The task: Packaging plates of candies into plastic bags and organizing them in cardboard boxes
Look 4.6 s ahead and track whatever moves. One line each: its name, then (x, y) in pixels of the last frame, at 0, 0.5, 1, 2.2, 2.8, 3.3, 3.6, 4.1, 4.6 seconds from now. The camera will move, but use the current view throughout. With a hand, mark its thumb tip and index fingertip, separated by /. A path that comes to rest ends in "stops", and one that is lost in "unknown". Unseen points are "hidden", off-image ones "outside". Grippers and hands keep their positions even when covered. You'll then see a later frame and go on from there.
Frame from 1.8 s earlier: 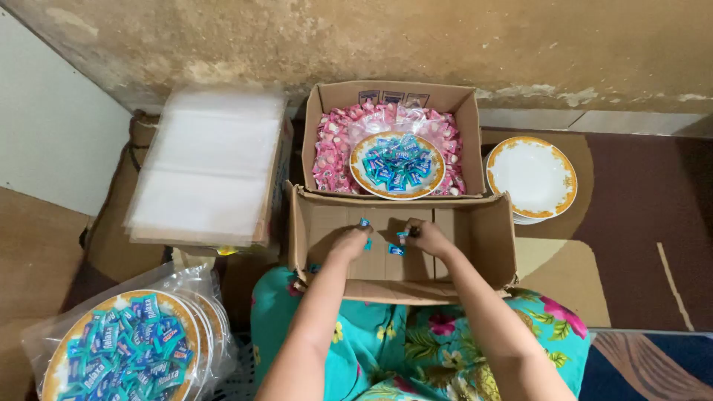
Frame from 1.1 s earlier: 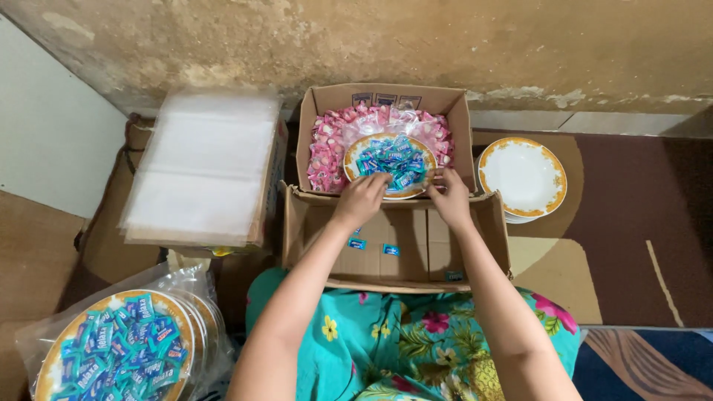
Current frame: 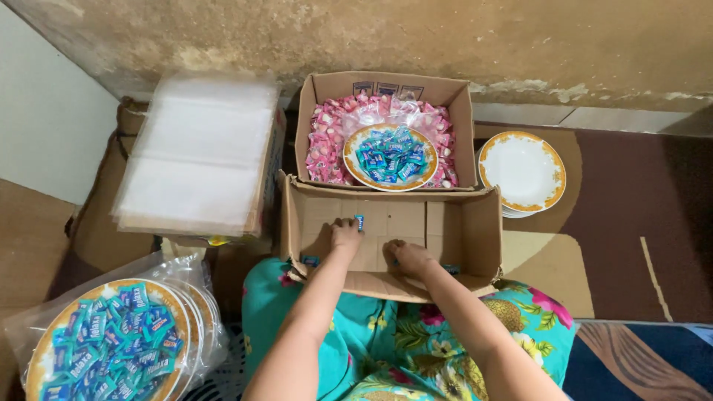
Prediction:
gold-rimmed plate of blue candies: (390, 157) (390, 157) (390, 157) (390, 157) (394, 159) (407, 153) (409, 174) (422, 186) (429, 184)
clear plastic bag: (388, 115) (388, 115) (388, 115) (388, 115) (388, 115) (388, 115) (396, 124) stops
left hand: (358, 233)/(360, 233) (361, 233)/(359, 226) (352, 239)/(352, 241) (391, 164)/(390, 156) (366, 156)/(354, 147) (347, 141)/(347, 143) (357, 150)/(359, 147) (355, 155)/(347, 146) (367, 151)/(358, 148)
right hand: (393, 271)/(391, 247) (400, 269)/(402, 250) (396, 261)/(398, 242) (435, 167)/(441, 158) (429, 174)/(432, 170) (447, 170)/(455, 155) (452, 193)/(462, 174) (465, 206)/(473, 188) (477, 194)/(480, 178)

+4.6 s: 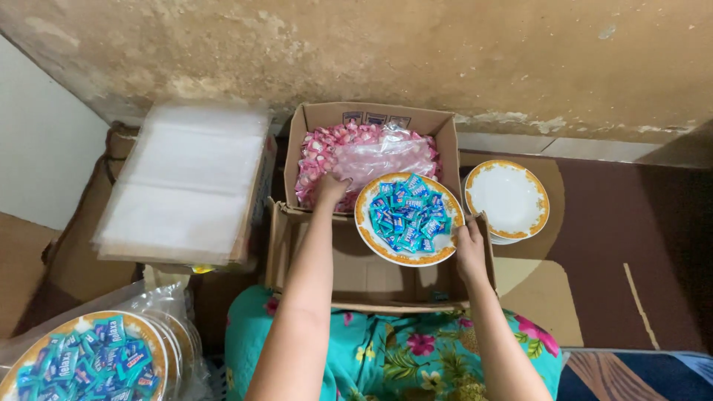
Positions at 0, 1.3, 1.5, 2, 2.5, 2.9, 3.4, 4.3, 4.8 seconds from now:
gold-rimmed plate of blue candies: (409, 218) (399, 255) (403, 247) (398, 227) (396, 229) (393, 231) (396, 232) (397, 223) (397, 216)
clear plastic bag: (381, 158) (397, 208) (395, 222) (384, 219) (384, 228) (386, 230) (391, 246) (397, 244) (398, 258)
left hand: (349, 182)/(342, 178) (357, 207)/(355, 206) (351, 212)/(356, 211) (353, 234)/(349, 241) (360, 259)/(354, 260) (355, 260)/(351, 260) (359, 276)/(356, 273) (359, 235)/(357, 238) (355, 257)/(353, 258)
right hand: (456, 230)/(460, 213) (443, 263)/(441, 249) (447, 260)/(448, 243) (420, 260)/(438, 245) (405, 265)/(427, 248) (416, 264)/(416, 252) (387, 265)/(397, 259) (429, 260)/(422, 251) (392, 246)/(398, 237)

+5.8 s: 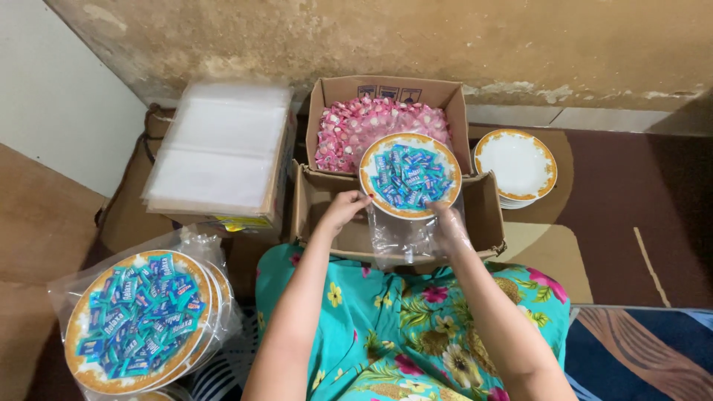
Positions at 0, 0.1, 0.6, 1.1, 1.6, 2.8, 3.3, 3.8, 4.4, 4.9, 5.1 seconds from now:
gold-rimmed plate of blue candies: (410, 176) (413, 177) (409, 174) (403, 169) (400, 168) (346, 159) (373, 169) stops
clear plastic bag: (412, 197) (415, 201) (411, 201) (406, 199) (405, 200) (365, 192) (376, 200) (376, 201) (375, 199) (374, 184) (374, 180)
left hand: (373, 198)/(370, 202) (381, 213)/(377, 214) (374, 215)/(369, 216) (366, 218)/(366, 219) (369, 182)/(362, 184) (320, 181)/(313, 184) (339, 184)/(333, 185) (342, 186)/(341, 199) (358, 245)/(362, 235) (327, 198)/(331, 199) (328, 189)/(344, 208)
right hand: (418, 201)/(421, 203) (412, 200)/(418, 204) (424, 195)/(426, 197) (405, 195)/(416, 193) (405, 196)/(412, 195) (439, 213)/(440, 205) (415, 203)/(414, 205) stops

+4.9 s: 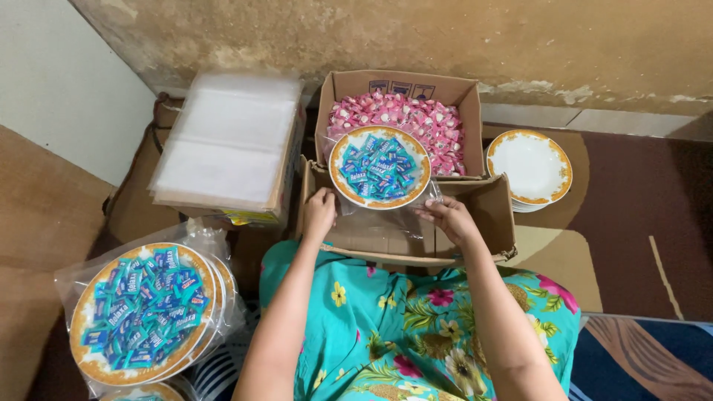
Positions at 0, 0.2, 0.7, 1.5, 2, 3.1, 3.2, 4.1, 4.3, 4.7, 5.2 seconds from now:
gold-rimmed plate of blue candies: (380, 167) (380, 166) (382, 166) (395, 183) (397, 186) (348, 188) (322, 193) outside outside outside outside
clear plastic bag: (381, 180) (381, 177) (383, 172) (397, 186) (397, 187) (350, 189) (324, 193) outside outside outside outside
left hand: (333, 193)/(337, 194) (334, 184)/(350, 204) (333, 175)/(342, 182) (353, 191)/(357, 194) (350, 197)/(352, 201) (282, 204)/(289, 195) (253, 221)/(258, 207) outside outside outside (140, 314)/(127, 304)
right hand: (424, 202)/(424, 201) (424, 202)/(425, 202) (423, 204)/(425, 199) (463, 210)/(464, 203) (439, 188)/(436, 189) (396, 198)/(393, 177) (368, 203)/(362, 183) outside outside outside/(148, 398) (307, 294)/(296, 276)

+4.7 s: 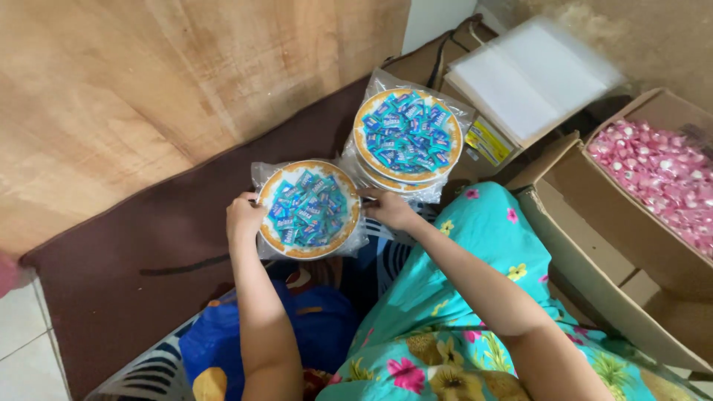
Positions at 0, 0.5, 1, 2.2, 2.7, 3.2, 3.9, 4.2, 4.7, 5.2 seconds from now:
gold-rimmed plate of blue candies: (309, 209) (293, 195) stops
long, nearly empty cardboard box: (624, 254) (624, 254) (624, 254) (688, 274) outside outside outside stops
cardboard box of pink candies: (660, 178) (660, 178) (660, 178) (660, 178) (660, 178) (660, 178) (618, 220) (618, 229) (617, 249) (610, 258)
left hand: (260, 206)/(258, 198) (437, 131)/(443, 117) (606, 218)/(617, 211) (572, 177)/(578, 168) (681, 94)/(671, 61) (688, 67)/(677, 55) (576, 157)/(572, 158) (572, 163)/(563, 168) (568, 187)/(556, 185) (553, 197)/(542, 195)
right hand: (362, 213)/(355, 192) (549, 223)/(546, 206) outside outside outside outside outside (712, 299)/(712, 299) (702, 333)/(700, 328) (696, 342)/(694, 340)

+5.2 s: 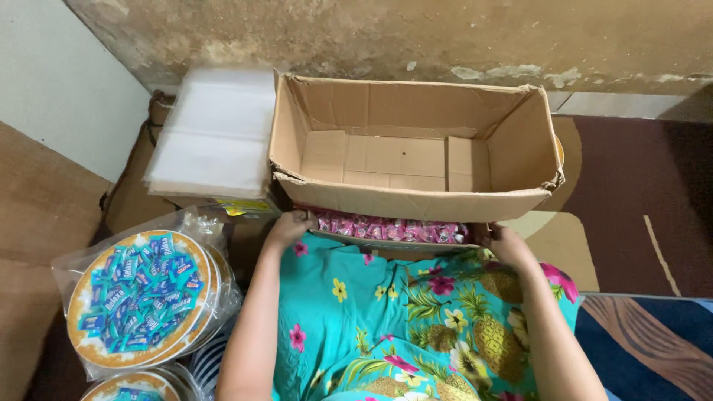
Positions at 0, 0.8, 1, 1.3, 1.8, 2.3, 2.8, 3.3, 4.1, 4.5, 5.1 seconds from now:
long, nearly empty cardboard box: (412, 148) (414, 152) (413, 150) (417, 119) (407, 106) (410, 114) stops
cardboard box of pink candies: (392, 232) (395, 217) stops
blue wrapped candy: (305, 172) (305, 172) (305, 172) (305, 172) (305, 172) hidden hidden hidden (360, 142) (358, 171) (357, 201)
blue wrapped candy: (483, 182) (483, 182) (483, 182) (483, 182) (483, 182) hidden hidden hidden (431, 147) (422, 173) (421, 200)
left hand: (318, 225)/(316, 221) (288, 152)/(280, 169) (280, 163)/(286, 167) (281, 155)/(284, 146) (298, 156)/(282, 137) (301, 166)/(282, 147) (303, 180)/(300, 179) (349, 146)/(346, 150) (374, 187)/(367, 169) (357, 191)/(366, 180) (363, 208)/(361, 199)
right hand: (482, 240)/(484, 232) (531, 180)/(540, 191) (533, 179)/(531, 182) (542, 164)/(540, 165) (504, 162)/(524, 136) (503, 173)/(522, 145) (504, 187)/(510, 198) (455, 158)/(457, 153) (430, 183)/(442, 174) (433, 194)/(430, 180) (428, 210)/(431, 199)

